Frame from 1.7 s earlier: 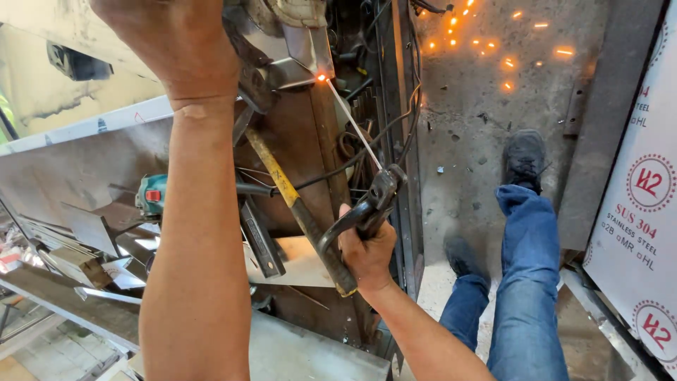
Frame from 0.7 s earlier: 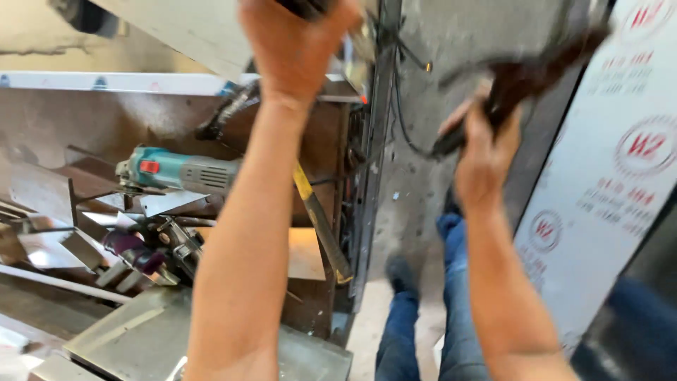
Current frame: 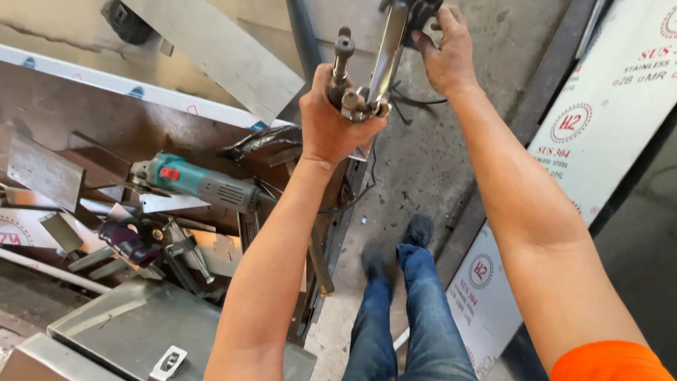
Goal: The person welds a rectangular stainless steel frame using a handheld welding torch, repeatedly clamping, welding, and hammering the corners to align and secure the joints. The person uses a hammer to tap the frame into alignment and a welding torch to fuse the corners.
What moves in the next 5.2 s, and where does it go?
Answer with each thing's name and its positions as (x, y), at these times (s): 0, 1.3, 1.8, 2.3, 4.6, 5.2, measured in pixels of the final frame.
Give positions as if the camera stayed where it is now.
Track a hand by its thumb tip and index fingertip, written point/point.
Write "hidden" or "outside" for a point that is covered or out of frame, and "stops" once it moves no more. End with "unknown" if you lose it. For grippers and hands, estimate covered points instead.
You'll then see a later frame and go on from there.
steel hammer with worn yellow handle: (315, 246) (404, 224) (403, 227) (387, 222) (439, 202) (442, 197)
dark locking pliers: (341, 70) hidden (342, 104) (342, 102) hidden hidden
right hand: (412, 37)/(425, 4) (375, 233)/(373, 245) (376, 233)/(374, 244) (367, 233)/(365, 243) (423, 210)/(436, 199) (425, 209)/(440, 200)

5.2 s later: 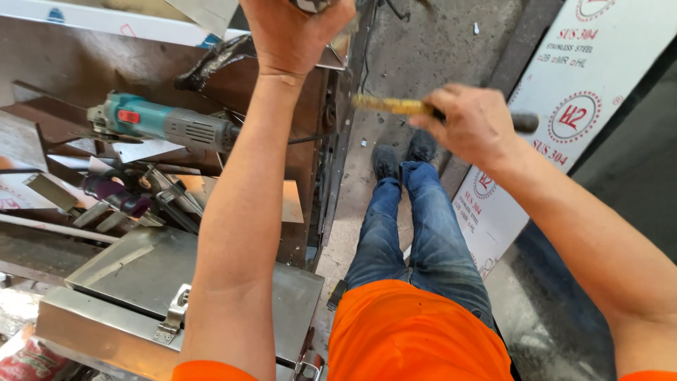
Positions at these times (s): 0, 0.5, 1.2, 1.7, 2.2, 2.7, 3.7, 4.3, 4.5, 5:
steel hammer with worn yellow handle: (428, 108) (432, 100) (488, 20) outside outside outside outside outside outside outside
dark locking pliers: hidden outside outside outside outside outside (201, 88) (160, 24) (122, 229) (236, 205)
silver wide-jaw locking clamp: (332, 15) (332, 15) (332, 15) outside outside outside outside outside outside outside
right hand: (411, 124)/(429, 111) (414, 121)/(434, 107) (422, 82)/(453, 63) outside outside outside outside outside outside outside

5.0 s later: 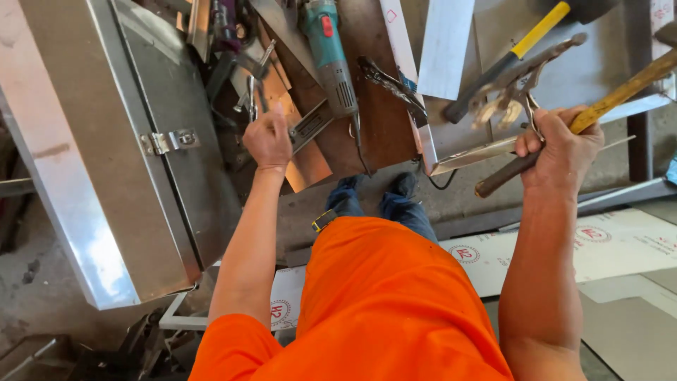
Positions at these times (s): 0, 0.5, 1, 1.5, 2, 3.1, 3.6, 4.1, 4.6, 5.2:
steel hammer with worn yellow handle: (592, 114) (440, 116) (515, 126) (538, 186) outside hidden hidden (615, 84) stops
rubber mallet with yellow and black handle: (523, 48) (523, 48) (523, 48) (523, 48) (523, 48) (523, 48) (555, 0) (508, 167) (525, 176) (499, 165)
silver wide-jaw locking clamp: (518, 90) (375, 117) (257, 104) (233, 132) (233, 132) (233, 132) (233, 132) hidden hidden hidden
left hand: (275, 104)/(279, 125) (374, 129)/(359, 100) (269, 105)/(224, 92) (474, 163)/(475, 152) (476, 157)/(478, 150) (471, 138)/(465, 138) (469, 132)/(468, 134) (480, 147)/(473, 166) (475, 141)/(478, 149) (474, 140)/(474, 147)
right hand: (539, 112)/(560, 125) (415, 139)/(423, 147) (499, 125)/(499, 129) (521, 182)/(523, 199) (676, 205)/(671, 220) (528, 17)/(541, 32) outside/(549, 6) (508, 178)/(512, 187) (509, 186)/(525, 188) (498, 177)/(514, 179)

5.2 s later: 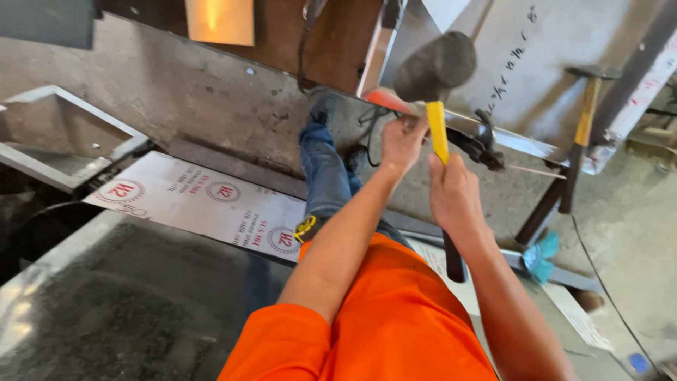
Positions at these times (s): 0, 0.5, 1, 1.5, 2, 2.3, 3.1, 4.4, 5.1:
black welding electrode holder with rod: (478, 148) (478, 148) (478, 148) (478, 148) (478, 148) (478, 148) (478, 148) (487, 152) (525, 213)
rubber mallet with yellow and black handle: (440, 148) (448, 151) (443, 158) (444, 149) (446, 155) (442, 141) (459, 120) (442, 144) (442, 144)
left hand: (431, 114)/(426, 124) (420, 107)/(414, 124) (391, 97)/(394, 122) (431, 109)/(426, 119) (376, 89)/(392, 115) (409, 107)/(407, 126) (404, 115)/(385, 127) (377, 84)/(360, 75) (382, 94)/(362, 80)
right hand: (430, 161)/(442, 172) (434, 161)/(442, 180) (433, 166)/(436, 186) (432, 153)/(445, 165) (434, 161)/(443, 182) (419, 139)/(425, 148) (443, 121)/(438, 139) (470, 162)/(489, 154) (497, 199)/(511, 194)

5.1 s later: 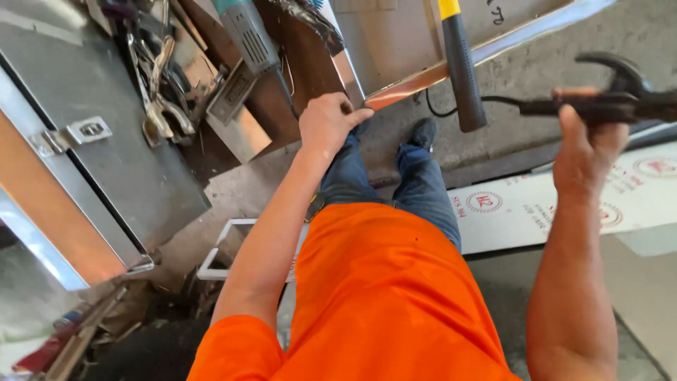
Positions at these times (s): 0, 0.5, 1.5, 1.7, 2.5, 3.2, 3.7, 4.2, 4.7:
black welding electrode holder with rod: (608, 105) (441, 230) (366, 185) (381, 191) (397, 194) (370, 184) stops
left hand: (367, 107)/(347, 109) (352, 110)/(339, 108) (331, 173)/(340, 168) (343, 134)/(356, 102) (336, 137)/(357, 96) (346, 188)/(349, 186) (341, 183)/(344, 182) stops
right hand: (564, 109)/(579, 91) (417, 232)/(429, 226) (352, 191)/(365, 190) (362, 195)/(375, 191) (376, 202)/(388, 203) (356, 194)/(371, 191) stops

